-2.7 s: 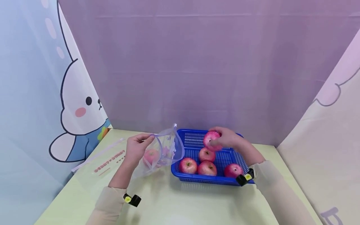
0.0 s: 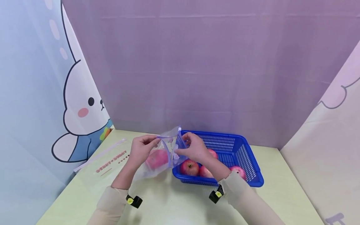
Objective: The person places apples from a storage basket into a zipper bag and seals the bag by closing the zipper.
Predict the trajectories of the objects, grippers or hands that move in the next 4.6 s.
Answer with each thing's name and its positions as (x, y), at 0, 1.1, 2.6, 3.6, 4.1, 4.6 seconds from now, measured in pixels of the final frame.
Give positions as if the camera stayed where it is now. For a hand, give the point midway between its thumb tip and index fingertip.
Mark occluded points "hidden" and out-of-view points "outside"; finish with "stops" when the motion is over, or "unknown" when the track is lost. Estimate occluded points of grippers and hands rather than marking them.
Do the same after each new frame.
left hand: (158, 139) (156, 135) (152, 132) (153, 138) (154, 138) unknown
right hand: (177, 145) (193, 141) (202, 151) (205, 160) (205, 158) unknown

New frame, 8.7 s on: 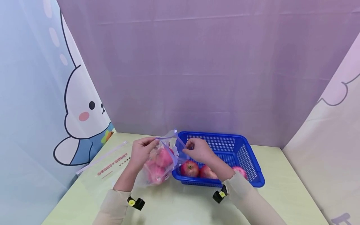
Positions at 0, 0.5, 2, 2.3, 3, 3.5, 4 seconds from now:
clear zipper bag with cartoon print and purple zip: (161, 160) (158, 160) (148, 170) (146, 168) (145, 165) (143, 161) hidden
red-yellow apple: (164, 157) (159, 158) (151, 168) (151, 166) (151, 165) hidden hidden
left hand: (156, 140) (146, 135) (140, 137) (134, 135) (121, 166) (112, 154) unknown
right hand: (183, 150) (185, 152) (163, 159) (164, 152) (163, 146) (165, 140) unknown

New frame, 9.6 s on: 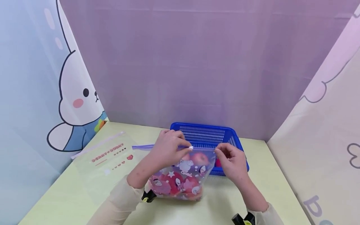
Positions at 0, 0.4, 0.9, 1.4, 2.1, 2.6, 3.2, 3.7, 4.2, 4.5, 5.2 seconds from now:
left hand: (191, 150) (180, 148) (169, 148) (161, 149) (150, 148) (144, 148) (144, 149) (147, 150) (147, 149) (146, 149) (145, 146)

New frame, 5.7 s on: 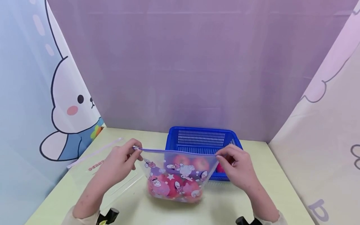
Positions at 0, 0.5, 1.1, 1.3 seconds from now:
clear zipper bag with cartoon print and purple zip: (177, 175) (178, 170) (194, 152) hidden
left hand: (141, 152) (141, 140) (155, 115) unknown
right hand: (217, 157) (226, 152) (251, 139) unknown

